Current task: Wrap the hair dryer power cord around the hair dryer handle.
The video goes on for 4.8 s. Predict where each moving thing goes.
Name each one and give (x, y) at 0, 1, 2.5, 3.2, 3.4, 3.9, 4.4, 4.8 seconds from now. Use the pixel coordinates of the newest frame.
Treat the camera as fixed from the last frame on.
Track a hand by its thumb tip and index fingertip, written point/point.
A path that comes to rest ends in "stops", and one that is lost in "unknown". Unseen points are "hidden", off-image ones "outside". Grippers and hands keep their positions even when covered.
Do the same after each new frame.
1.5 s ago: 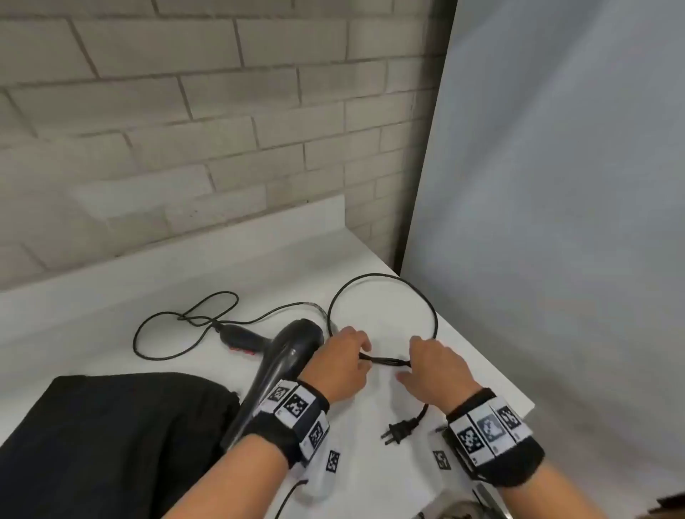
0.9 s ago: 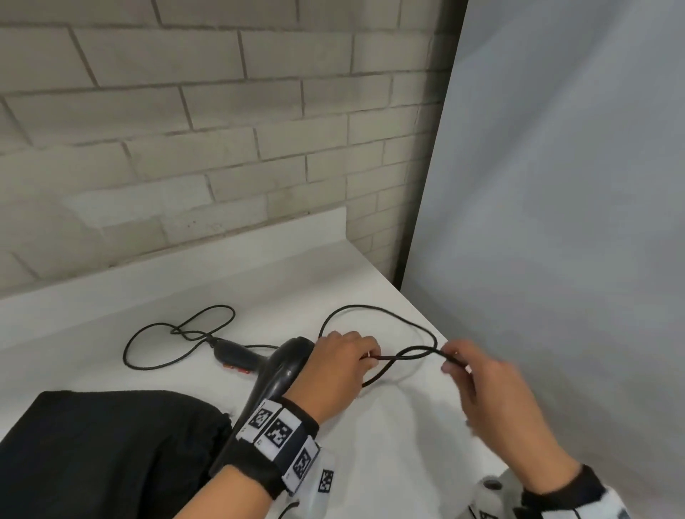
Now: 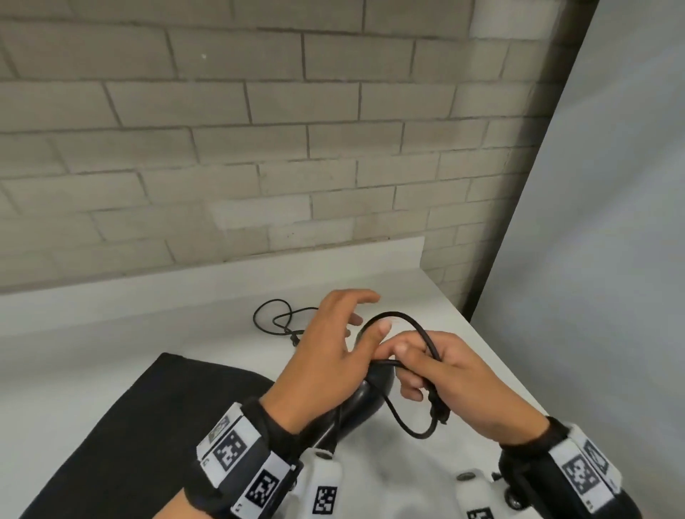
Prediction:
black hair dryer: (362, 396) (362, 396) (362, 396) (362, 396) (362, 396) (332, 400) (313, 406) (321, 404)
black power cord: (399, 358) (314, 385) (355, 389) (332, 131) (327, 153) (341, 107) (378, 169) (349, 241)
left hand: (388, 325)/(388, 304) (124, 387)/(162, 401) (327, 347)/(326, 355) (323, 150)/(316, 180) (340, 249)/(328, 266) (281, 158)/(279, 201) (373, 178)/(349, 215) (295, 274)/(275, 246)
right hand: (398, 342)/(371, 356) (462, 414)/(429, 443) (433, 436)/(454, 445) (369, 134)/(355, 164) (377, 50)/(357, 89) (518, 185)/(488, 227) (398, 226)/(441, 138) (430, 183)/(415, 219)

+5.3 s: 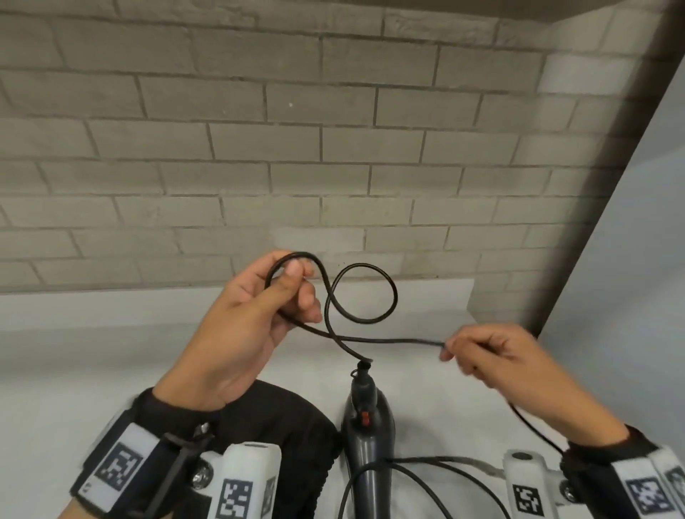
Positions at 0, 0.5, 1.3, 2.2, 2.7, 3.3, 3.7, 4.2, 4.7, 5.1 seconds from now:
black hair dryer: (368, 439) hidden (384, 430) (455, 416) (399, 420) (402, 451) (391, 461) (416, 431) (408, 455) (382, 469)
black power cord: (353, 321) (394, 272) (465, 329) (400, 309) (427, 285) (406, 290) (401, 309) (380, 334) (413, 316) (401, 354)
left hand: (300, 267)/(314, 275) (348, 193)/(380, 201) (352, 255)/(364, 279) (390, 226)/(404, 254) (349, 229)/(362, 261) (394, 225)/(422, 253) (393, 247)/(411, 274) (359, 265)/(376, 290) (350, 260)/(374, 278) (332, 284)/(364, 272)
right hand: (450, 344)/(444, 368) (409, 292)/(400, 311) outside (421, 339)/(404, 342) (475, 346)/(465, 351) (356, 411)/(386, 387) (380, 416)/(368, 385) (391, 391)/(385, 369) (444, 358)/(440, 367) (461, 435)/(442, 431)

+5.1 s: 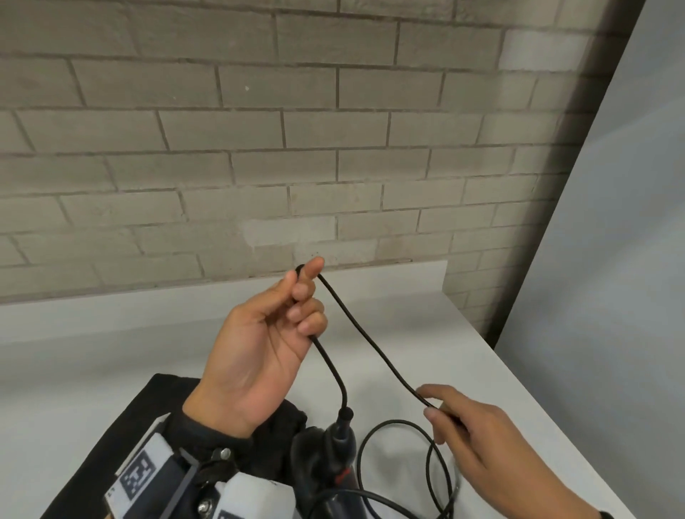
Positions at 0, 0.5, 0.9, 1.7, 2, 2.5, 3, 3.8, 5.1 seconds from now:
black hair dryer: (330, 469) (330, 477) (328, 481) (332, 489) (332, 489) (340, 482) (346, 480) (349, 474) hidden
black power cord: (370, 340) (383, 355) (374, 382) (379, 365) (355, 357) (366, 371) (383, 355) (370, 357) hidden
left hand: (294, 274)/(328, 259) (303, 298)/(333, 286) (280, 307)/(319, 344) (364, 354)/(379, 407) (344, 341)/(364, 399) (342, 341)/(329, 415) (367, 363)/(369, 393) (356, 359)/(368, 411) unknown
right hand: (434, 415)/(416, 413) (440, 429)/(434, 434) (446, 482)/(448, 486) (405, 352)/(398, 371) (379, 337)/(373, 352) (383, 344)/(362, 351) (395, 326)/(395, 360) (388, 331)/(373, 357) unknown

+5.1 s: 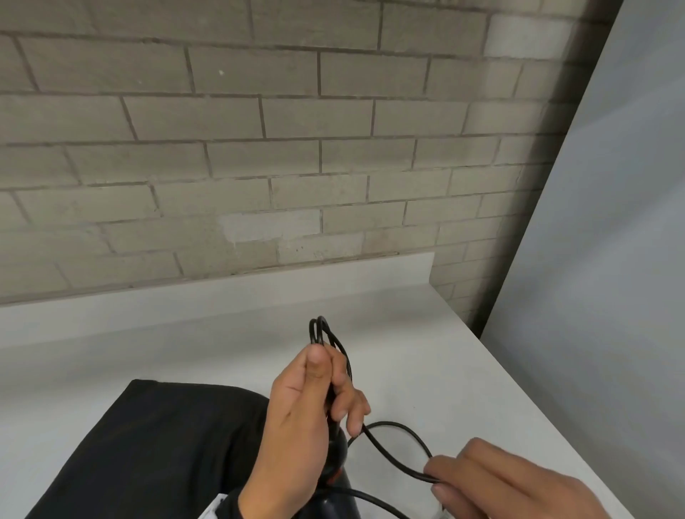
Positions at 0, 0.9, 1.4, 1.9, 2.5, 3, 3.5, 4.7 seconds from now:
black hair dryer: hidden hidden (338, 510) (330, 514) (332, 500) (328, 500) (324, 488) outside
black power cord: hidden hidden (371, 384) (369, 391) (368, 380) (349, 368) (323, 354) (371, 393)

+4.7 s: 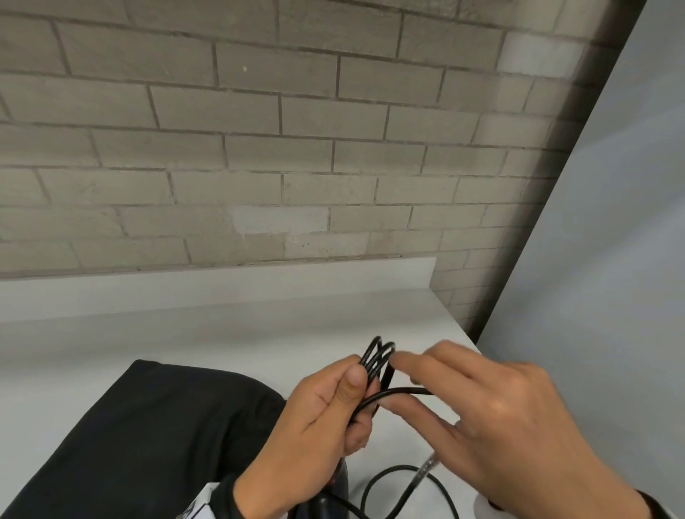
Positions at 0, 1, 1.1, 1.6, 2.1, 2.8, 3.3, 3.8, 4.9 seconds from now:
black hair dryer: (330, 499) (324, 498) (323, 495) (332, 484) (328, 501) (321, 496) (325, 492) (317, 489) (324, 498)
black power cord: (376, 375) (377, 391) (379, 391) (376, 392) (394, 399) (379, 399) (368, 383) (361, 381) (359, 373)
left hand: (368, 369)/(365, 413) (389, 419)/(368, 427) (384, 427)/(367, 427) (359, 405)/(357, 423) (380, 421)/(369, 437) (356, 395)/(356, 417) (345, 381)/(359, 369) (335, 364)/(349, 377) (343, 366)/(349, 383)
right hand: (387, 399)/(391, 375) (439, 396)/(405, 378) (437, 392)/(406, 377) (407, 392)/(395, 379) (414, 353)/(404, 353) (386, 396)/(359, 390) (375, 379)/(375, 377) (362, 414)/(395, 379) (374, 411)/(360, 377)

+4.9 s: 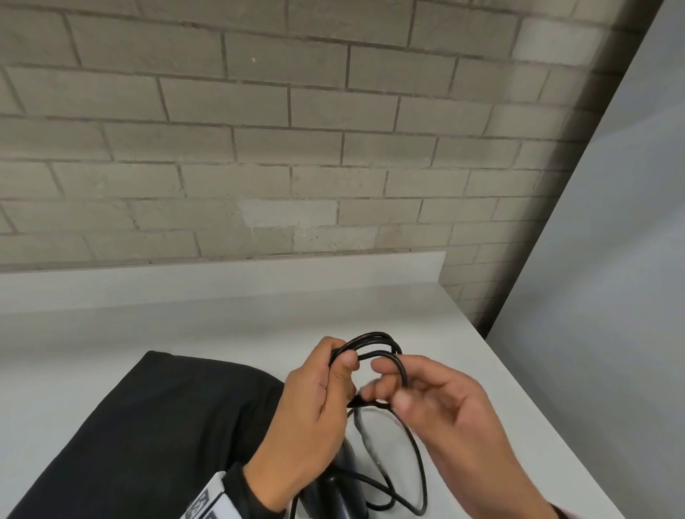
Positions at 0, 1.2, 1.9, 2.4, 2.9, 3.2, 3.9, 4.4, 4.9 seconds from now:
black hair dryer: (335, 489) (341, 482) (335, 480) (330, 470) (336, 474) (318, 454) (317, 450) (329, 457) (322, 455)
black power cord: (370, 366) (360, 359) (366, 366) (357, 365) (367, 368) (332, 352) (333, 358) (359, 367) (356, 367)
left hand: (354, 359)/(360, 377) (329, 337)/(341, 363) (351, 342)/(354, 368) (342, 342)/(345, 365) (352, 344)/(355, 367) (304, 326)/(312, 355) (310, 332)/(315, 352) (348, 345)/(352, 361) (339, 350)/(343, 364)
right hand: (386, 404)/(372, 370) (481, 421)/(421, 388) (380, 436)/(382, 419) outside/(464, 487) (375, 408)/(374, 395) (495, 463)/(468, 434) unknown

